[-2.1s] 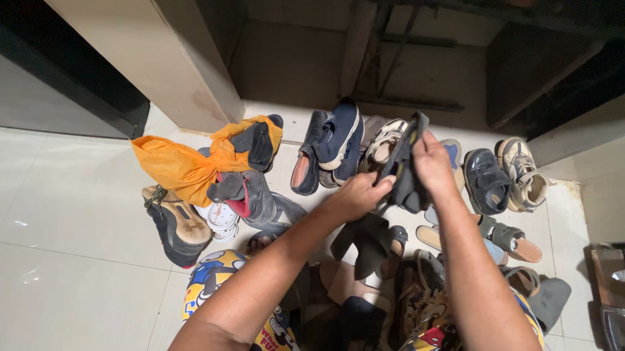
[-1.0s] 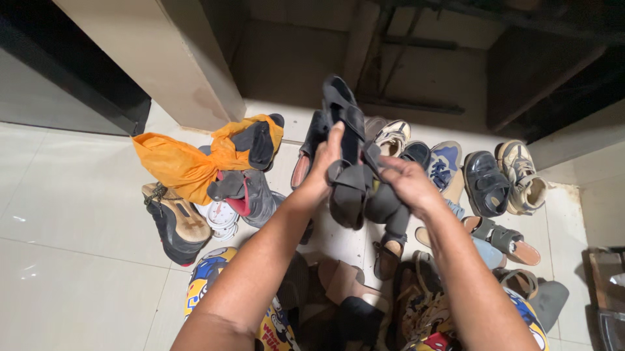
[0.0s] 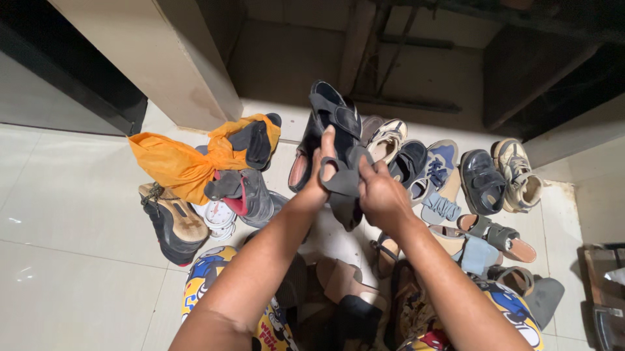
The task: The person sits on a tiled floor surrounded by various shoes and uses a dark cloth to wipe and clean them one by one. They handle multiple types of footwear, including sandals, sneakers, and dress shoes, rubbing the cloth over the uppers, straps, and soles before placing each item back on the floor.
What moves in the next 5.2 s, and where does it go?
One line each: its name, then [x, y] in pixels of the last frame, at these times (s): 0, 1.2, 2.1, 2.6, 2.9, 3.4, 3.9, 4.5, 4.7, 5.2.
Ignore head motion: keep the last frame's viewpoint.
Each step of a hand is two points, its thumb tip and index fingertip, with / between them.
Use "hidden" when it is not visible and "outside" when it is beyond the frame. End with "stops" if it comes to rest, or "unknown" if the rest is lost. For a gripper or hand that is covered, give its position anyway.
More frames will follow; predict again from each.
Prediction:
dark grey cloth: [362, 171] [377, 179] [398, 181] [388, 179] [384, 176] [384, 138] [379, 158] [366, 192] [379, 177] [402, 187]
black strapped sandal: [338, 151] [326, 145] [350, 203] [355, 195] [344, 214] [363, 184] [360, 187] [356, 144] [352, 135] [340, 131]
left hand: [328, 125]/[349, 145] [324, 124]/[329, 145] [371, 193]/[374, 186] [373, 197]/[366, 169] [382, 199]/[374, 187] [374, 155]/[381, 158] [370, 160]/[380, 153] [363, 144]/[369, 129] [365, 138]/[370, 122] [337, 121]/[345, 111]
right hand: [363, 181]/[360, 157] [368, 185]/[373, 168] [409, 181]/[404, 167] [396, 180]/[388, 168] [394, 175]/[386, 162] [384, 154]/[388, 123] [376, 158]/[381, 151] [367, 162]/[374, 154] [383, 150]/[390, 144] [390, 169]/[388, 148]

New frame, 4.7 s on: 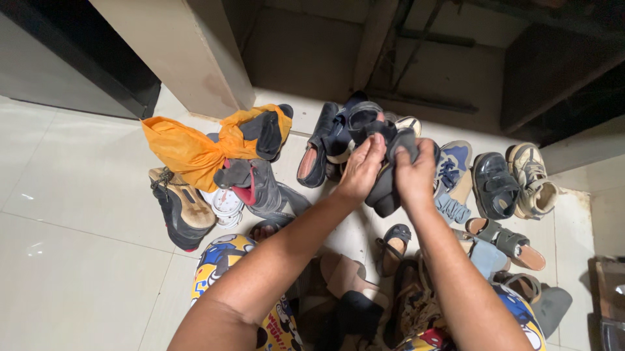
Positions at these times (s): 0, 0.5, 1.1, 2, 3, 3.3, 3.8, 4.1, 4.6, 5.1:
dark grey cloth: [391, 175] [414, 187] [403, 183] [422, 173] [386, 167] [369, 178] [384, 178] [376, 184] [376, 179] [393, 165]
black strapped sandal: [366, 132] [354, 128] [358, 156] [367, 204] [358, 191] [351, 171] [359, 196] [359, 201] [358, 199] [365, 163]
left hand: [379, 136]/[385, 120] [352, 117]/[360, 107] [384, 155]/[366, 147] [388, 183]/[381, 179] [372, 141]/[376, 140] [361, 127]/[375, 137] [372, 139]/[392, 160] [367, 135]/[385, 148] [365, 132]/[378, 137] [338, 120]/[357, 121]
right hand: [397, 149]/[404, 142] [403, 168]/[402, 147] [398, 159]/[398, 155] [437, 141]/[437, 131] [394, 147]/[402, 131] [369, 159]/[376, 147] [392, 147]/[396, 141] [381, 154]/[388, 146] [383, 161]/[390, 151] [392, 163]/[397, 154]

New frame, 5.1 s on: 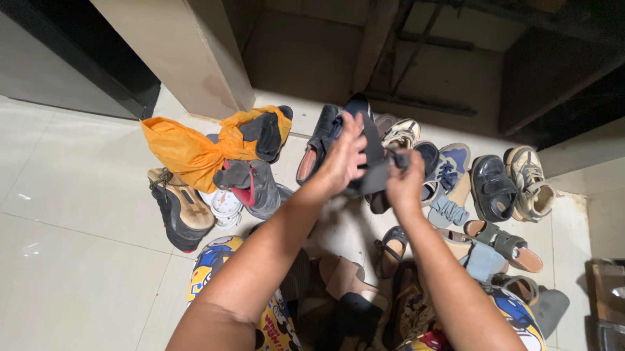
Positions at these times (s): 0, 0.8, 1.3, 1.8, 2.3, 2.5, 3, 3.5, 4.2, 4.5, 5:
dark grey cloth: [394, 164] [404, 183] [393, 191] [387, 184] [393, 175] [438, 152] [427, 145] [451, 145] [420, 144] [466, 150] [414, 147]
black strapped sandal: [367, 161] [416, 146] [386, 140] [389, 134] [376, 133] [377, 140] [387, 150] [382, 157] [367, 165] [381, 159] [370, 132]
left hand: [341, 117]/[359, 119] [350, 122]/[377, 108] [363, 134]/[357, 127] [367, 121]/[374, 131] [346, 104]/[368, 102] [356, 111]/[380, 114] [403, 155]/[401, 132] [402, 173]/[408, 135] [412, 175]/[419, 156] [405, 175]/[405, 134] [388, 137]/[377, 101]
right hand: [393, 161]/[399, 152] [412, 160]/[401, 156] [394, 168]/[393, 153] [384, 171]/[390, 158] [391, 163]/[398, 152] [427, 151]/[447, 138] [428, 157]/[436, 136] [454, 146]/[466, 129] [420, 162]/[416, 143] [471, 159]/[477, 131] [405, 178]/[410, 150]

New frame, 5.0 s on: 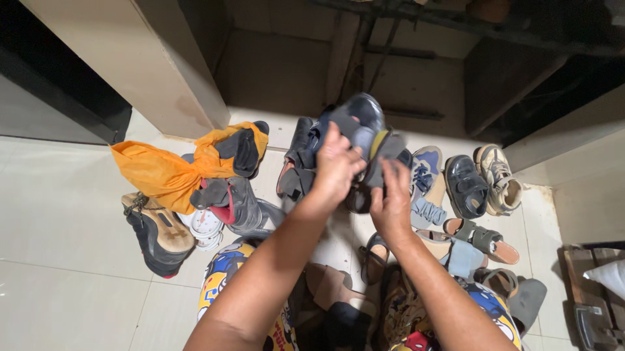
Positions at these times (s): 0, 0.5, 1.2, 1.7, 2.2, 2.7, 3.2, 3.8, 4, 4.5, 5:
dark grey cloth: [385, 159] [364, 181] [378, 190] [377, 194] [378, 196] [378, 191] [381, 200] [409, 167] [396, 185] [391, 198] [396, 183]
black strapped sandal: [342, 146] [345, 140] [330, 135] [359, 141] [388, 131] [412, 141] [382, 144] [396, 164] [394, 152] [386, 146] [379, 153]
left hand: [360, 150]/[346, 117] [348, 144]/[334, 117] [326, 134]/[312, 106] [355, 147]/[335, 123] [318, 138]/[312, 129] [362, 174]/[360, 177] [368, 183]/[355, 188] [389, 214]/[368, 209] [386, 207]/[370, 201] [380, 203]/[369, 192] [374, 199]/[353, 188]
right hand: [379, 190]/[382, 162] [370, 191]/[368, 174] [387, 199]/[383, 176] [363, 180]/[370, 170] [388, 164]/[388, 156] [394, 159]/[392, 150] [384, 167]/[386, 158] [414, 152]/[424, 145] [401, 158]/[406, 147] [390, 166]/[390, 158] [397, 162]/[398, 151]

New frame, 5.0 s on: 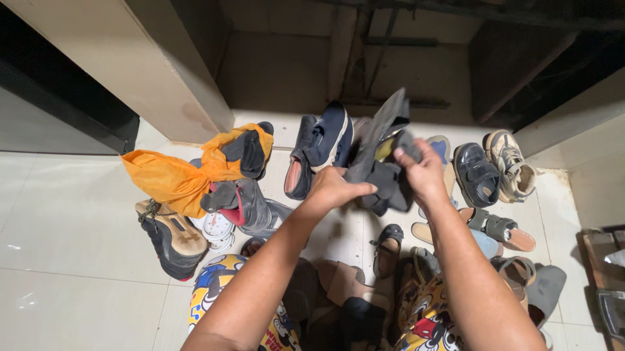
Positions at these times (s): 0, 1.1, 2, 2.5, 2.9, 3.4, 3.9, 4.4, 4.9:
dark grey cloth: [394, 174] [380, 218] [371, 184] [352, 283] [355, 282] [357, 282] [389, 255] [415, 262] [403, 271]
black strapped sandal: [375, 144] [361, 161] [339, 146] [344, 133] [343, 131] [338, 139] [347, 141] stops
beige slide sandal: [347, 287] [347, 287] [347, 287] [347, 287] [333, 273] [331, 277] [349, 252] [357, 230] [335, 229]
left hand: [373, 190]/[352, 181] [364, 175]/[357, 189] [364, 174]/[336, 163] [353, 172]/[332, 162] [356, 174]/[336, 162] [355, 176]/[349, 165] [352, 188]/[346, 172] [322, 205]/[315, 190] [332, 205]/[331, 199]
right hand: [394, 152]/[395, 142] [377, 171]/[365, 174] [360, 179]/[371, 173] [347, 282]/[356, 265] [344, 285]/[351, 266] [351, 279]/[349, 264] [387, 246]/[381, 238] [410, 241]/[404, 228] [395, 262]/[387, 250]

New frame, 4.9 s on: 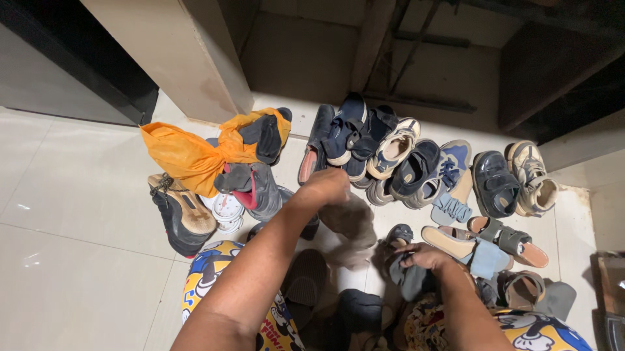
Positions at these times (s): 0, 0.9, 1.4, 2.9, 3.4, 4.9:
dark grey cloth: [407, 273] [417, 223] [403, 189] [406, 175] [415, 174] [408, 174]
beige slide sandal: [350, 224] [404, 181] [397, 159] [409, 154] [381, 144] [401, 145]
left hand: [345, 200]/[344, 193] [378, 177]/[361, 144] [387, 166]/[391, 174] [387, 170]/[392, 175] [382, 167]/[368, 165] [380, 163]/[385, 169]
right hand: [401, 264]/[393, 250] [427, 173]/[411, 171] [432, 155]/[412, 155] [392, 172]/[394, 158] [416, 167]/[423, 146] [410, 168]/[404, 153]

